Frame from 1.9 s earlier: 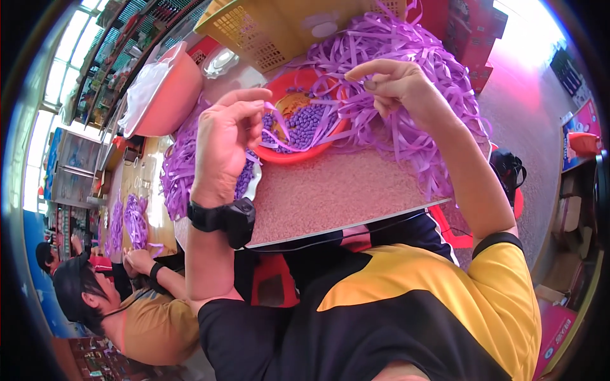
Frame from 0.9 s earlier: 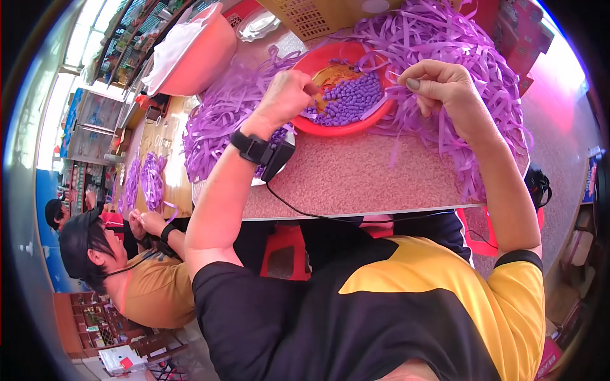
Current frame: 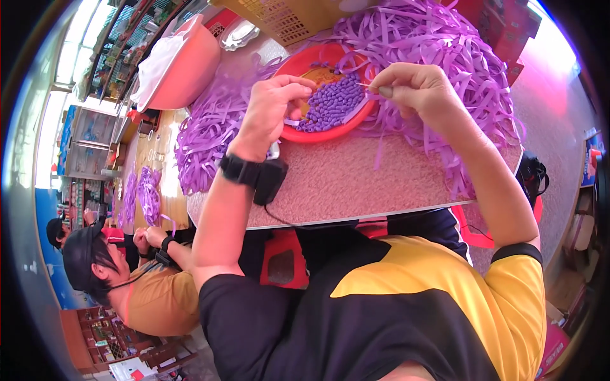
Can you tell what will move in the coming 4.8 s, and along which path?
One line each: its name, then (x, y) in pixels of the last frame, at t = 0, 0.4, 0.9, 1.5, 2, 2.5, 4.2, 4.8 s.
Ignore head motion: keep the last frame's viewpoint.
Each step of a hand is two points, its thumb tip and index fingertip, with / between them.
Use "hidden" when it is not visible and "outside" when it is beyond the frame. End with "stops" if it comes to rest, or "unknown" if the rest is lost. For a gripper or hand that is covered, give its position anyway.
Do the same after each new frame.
thin metal needle: (363, 85) (354, 102) (362, 112) (359, 118) (360, 104) (357, 110) (350, 122) (350, 130)
small purple bead: hidden (349, 103) (351, 113) (353, 119) hidden hidden hidden hidden
left hand: (309, 89)/(315, 88) (341, 104)/(347, 98) (352, 114)/(351, 105) (357, 123)/(354, 113) (272, 149)/(268, 146) (271, 152)/(268, 153) (325, 120)/(336, 116) (330, 123)/(338, 118)
right hand: (383, 92)/(372, 88) (378, 104)/(370, 99) (381, 114)/(370, 109) (375, 120)/(361, 110) (377, 107)/(371, 105) (372, 113)/(368, 110) (372, 124)/(364, 116) (372, 129)/(362, 122)

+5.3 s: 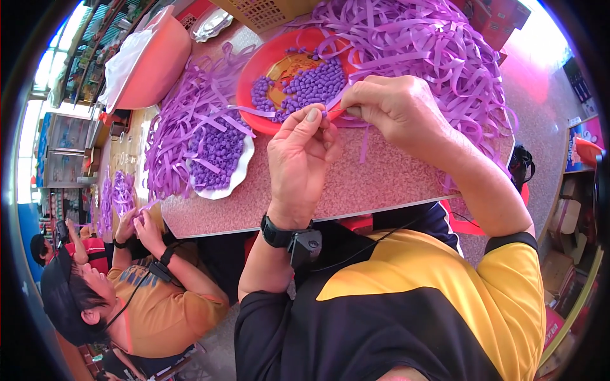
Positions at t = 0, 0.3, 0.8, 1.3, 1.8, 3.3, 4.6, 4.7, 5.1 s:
thin metal needle: (334, 114) (334, 110) (352, 52) (349, 70) (347, 87) hidden hidden hidden hidden
purple ribbon strip: hidden hidden hidden hidden (350, 122) (344, 102) (307, 96) (296, 104) (169, 84)
small purple bead: (324, 113) (326, 113) (350, 116) (379, 121) (337, 92) (352, 96) hidden hidden hidden
left hand: (308, 112)/(320, 106) (318, 116)/(322, 106) (341, 152)/(356, 135) (376, 131)/(379, 120) (325, 95)/(331, 90) (345, 110)/(340, 94) (216, 68)/(260, 68) (240, 41)/(282, 50) (137, 65)/(136, 62)
right hand: (362, 107)/(349, 100) (358, 110)/(346, 101) (368, 57)/(356, 60) (359, 81)/(349, 86) (367, 85)/(358, 78) (371, 97)/(366, 88) (390, 47)/(381, 45) (365, 89)/(357, 89) (402, 35)/(391, 34)

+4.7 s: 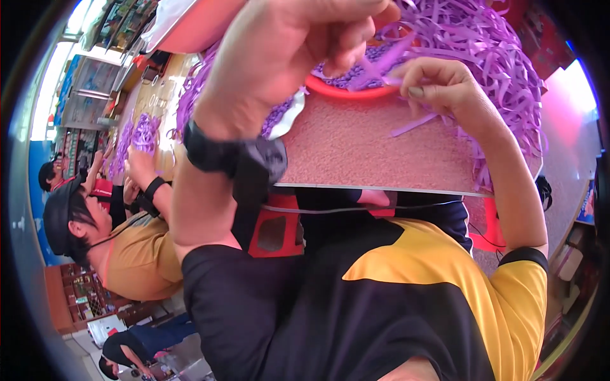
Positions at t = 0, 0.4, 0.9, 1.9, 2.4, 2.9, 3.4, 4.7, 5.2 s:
thin metal needle: hidden hidden (416, 71) (395, 73) (397, 68) (397, 81) (400, 81) (401, 78) (363, 116)
purple ribbon strip: (383, 59) (221, 33) hidden hidden hidden hidden hidden hidden hidden
small purple bead: hidden hidden hidden (365, 69) (383, 69) (390, 80) (391, 79) hidden hidden
left hand: outside/(379, 11) (192, 8)/(192, 5) (272, 99)/(273, 93) (360, 72)/(362, 70) (380, 72)/(381, 66) (391, 83)/(387, 75) (389, 85)/(386, 73) (278, 114)/(277, 108) (306, 108)/(309, 105)
right hand: (425, 74)/(418, 73) (462, 38)/(452, 35) (439, 75)/(432, 68) (423, 81)/(413, 70) (422, 78)/(415, 67) (423, 86)/(411, 78) (419, 88)/(408, 82) (413, 86)/(409, 84) (387, 121)/(371, 112)

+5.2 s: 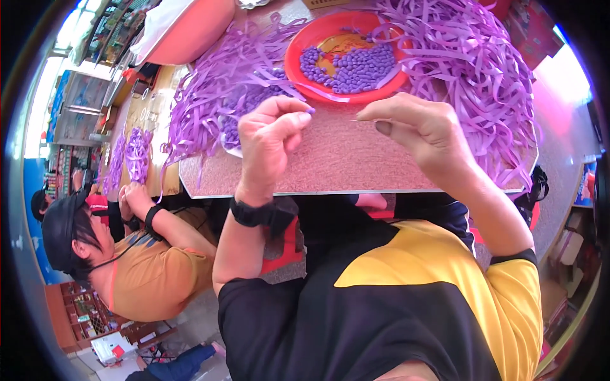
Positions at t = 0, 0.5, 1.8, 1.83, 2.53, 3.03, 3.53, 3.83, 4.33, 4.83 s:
thin metal needle: (360, 120) (367, 113) (437, 103) (436, 105) (420, 93) (408, 90) (390, 111) (399, 103) (415, 88) (433, 86)
purple ribbon strip: (407, 127) (407, 127) (407, 127) (407, 127) (407, 127) (407, 127) (409, 141) (432, 149) (433, 135) (434, 120)
small purple bead: (311, 111) (358, 115) hidden hidden hidden hidden hidden hidden hidden (407, 112)
left hand: (301, 115)/(305, 112) (346, 116)/(353, 111) (383, 132)/(380, 123) (381, 131)/(380, 124) (388, 137)/(387, 123) (382, 139)/(381, 132) (398, 144)/(398, 142) (391, 143)/(395, 129) (438, 149)/(442, 140) (404, 118)/(412, 118)
right hand: (385, 124)/(369, 115) (399, 116)/(377, 107) (451, 116)/(443, 105) (451, 116)/(443, 107) (434, 105)/(423, 104) (419, 105)/(409, 103) (409, 117)/(402, 117) (414, 111)/(406, 113) (425, 101)/(413, 101) (442, 105)/(432, 103)

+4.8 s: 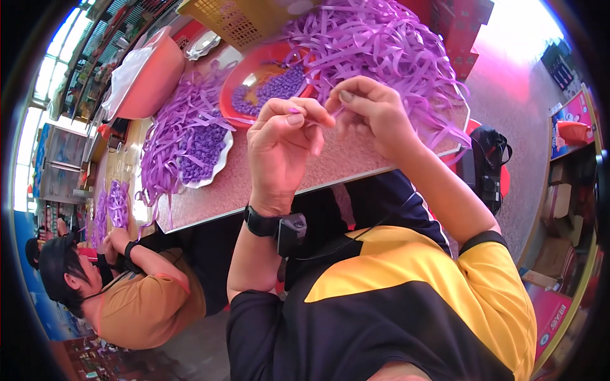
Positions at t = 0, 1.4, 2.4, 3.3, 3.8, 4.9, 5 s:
thin metal needle: (330, 84) (308, 114) (306, 115) hidden hidden (351, 113) (351, 113)
purple ribbon strip: (336, 111) (321, 126) (314, 112) (296, 126) (293, 138) hidden hidden
small purple bead: (295, 110) (301, 118) (312, 111) hidden hidden hidden hidden
left hand: (295, 117)/(299, 113) (297, 122)/(300, 119) (303, 120)/(302, 112) (277, 135)/(277, 134) (252, 125)/(258, 124) (288, 95)/(290, 87) (289, 95)/(290, 88)
right hand: (342, 97)/(333, 99) (333, 107)/(320, 102) (329, 111)/(322, 104) (430, 67)/(422, 59) (384, 87)/(376, 83) (374, 114)/(367, 108) (374, 114)/(368, 108)

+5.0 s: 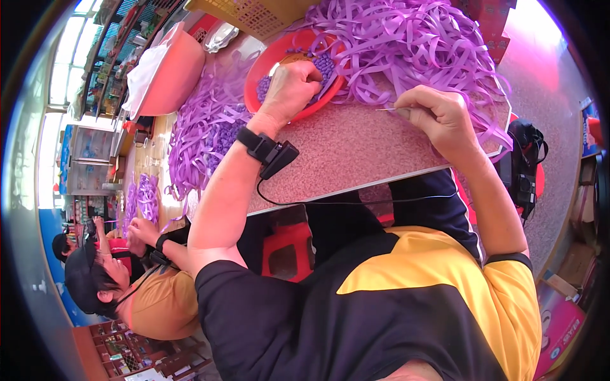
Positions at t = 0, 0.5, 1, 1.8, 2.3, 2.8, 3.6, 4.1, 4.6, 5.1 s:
thin metal needle: (385, 110) (388, 101) (341, 120) (344, 129) (341, 131) (343, 130) (342, 134) (339, 142) (336, 147) (315, 160)
small purple bead: hidden hidden (324, 120) (334, 129) (328, 132) (330, 132) hidden hidden hidden hidden
left hand: (317, 87)/(318, 79) (305, 72)/(311, 72) (312, 124)/(326, 114) (330, 135)/(330, 125) (329, 136)/(324, 127) (329, 137)/(325, 129) (285, 154)/(273, 144) (270, 169)/(258, 161) (267, 164)/(256, 156) (309, 172)/(300, 169)
right hand: (410, 111)/(403, 104) (411, 106)/(403, 98) (377, 119)/(360, 114) (371, 129)/(360, 124) (356, 136)/(350, 131) (357, 136)/(351, 131) (359, 138)/(352, 131) (356, 143)/(350, 138) (357, 146)/(352, 142) (352, 155)/(329, 150)

